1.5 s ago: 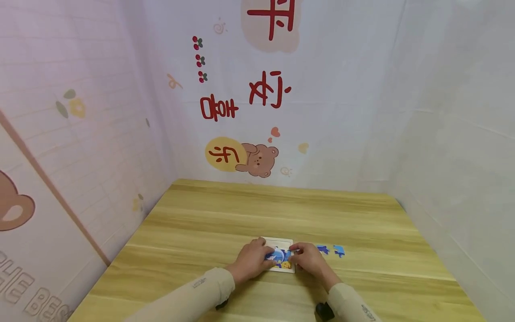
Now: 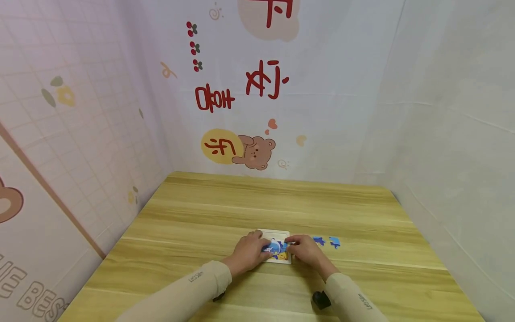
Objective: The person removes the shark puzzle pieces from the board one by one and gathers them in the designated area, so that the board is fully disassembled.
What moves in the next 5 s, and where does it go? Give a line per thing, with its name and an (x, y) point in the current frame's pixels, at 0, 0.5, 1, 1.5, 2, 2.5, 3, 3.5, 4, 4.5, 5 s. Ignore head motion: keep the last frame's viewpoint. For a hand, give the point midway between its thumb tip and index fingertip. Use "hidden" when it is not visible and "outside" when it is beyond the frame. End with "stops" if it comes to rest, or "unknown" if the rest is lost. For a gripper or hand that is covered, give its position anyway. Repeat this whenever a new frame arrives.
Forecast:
blue puzzle piece with dark blue and white fin: (284, 246) (285, 246) (284, 246) (284, 246) (284, 245) (285, 245) (284, 245) (285, 245) (291, 239) (310, 239) (330, 243)
right hand: (286, 248) (286, 248) (285, 248) (286, 247) (286, 247) (285, 249) (284, 249) (285, 248) (293, 242) (312, 241) (333, 245)

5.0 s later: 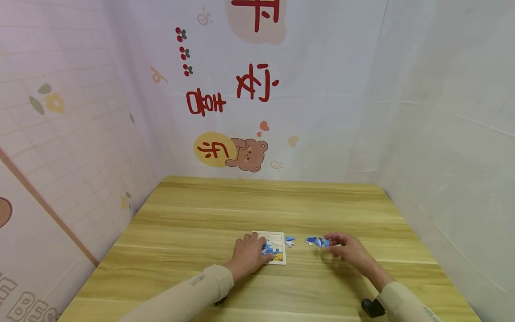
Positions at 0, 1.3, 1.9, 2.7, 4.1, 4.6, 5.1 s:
blue puzzle piece with dark blue and white fin: (323, 242) (336, 257) stops
left hand: (269, 255) (269, 255) (269, 254) (259, 250) (262, 253) stops
right hand: (326, 244) (339, 261) (340, 262) (331, 254) (271, 248) stops

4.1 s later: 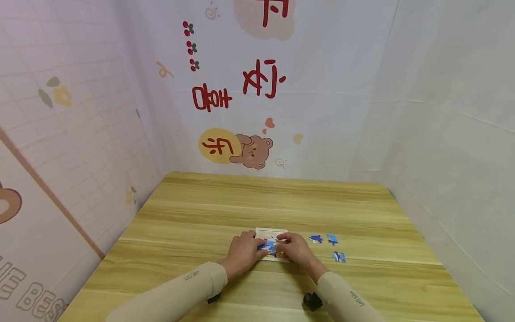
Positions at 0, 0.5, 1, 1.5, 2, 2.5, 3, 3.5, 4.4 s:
light blue and white puzzle piece: (271, 245) (271, 245) (271, 244) (271, 243) (271, 243) (273, 242) (282, 242) (293, 241) (313, 242)
right hand: (276, 245) (275, 248) (275, 246) (272, 244) (272, 242) (275, 241) (285, 243) (297, 242) (316, 244)

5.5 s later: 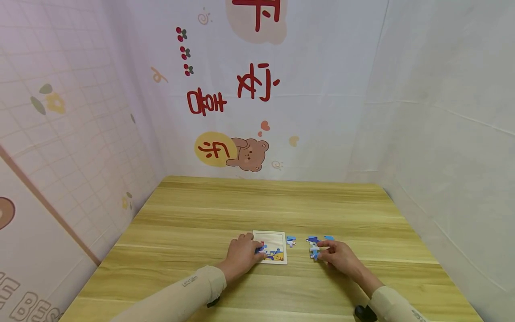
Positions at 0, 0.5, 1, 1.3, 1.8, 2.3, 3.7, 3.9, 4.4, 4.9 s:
right hand: (318, 254) (319, 256) (320, 256) (320, 255) (320, 256) (320, 256) (279, 243) (270, 244) (267, 249) (265, 251)

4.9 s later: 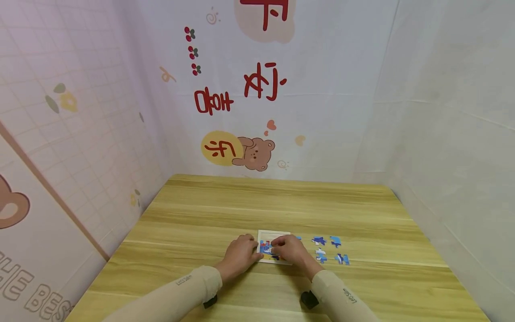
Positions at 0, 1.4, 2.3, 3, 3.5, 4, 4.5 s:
blue puzzle piece with red patch: (266, 246) (268, 242) (293, 237) (299, 247) (301, 252) stops
right hand: (271, 251) (271, 243) (297, 239) (306, 250) (305, 256) stops

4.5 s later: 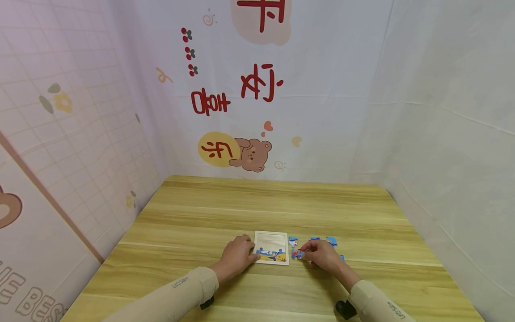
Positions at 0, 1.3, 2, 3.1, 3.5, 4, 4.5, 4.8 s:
left hand: (256, 256) (264, 251) (271, 259) stops
right hand: (302, 258) (288, 256) (282, 258) (277, 258) (276, 257) (279, 257) (287, 259) (292, 259)

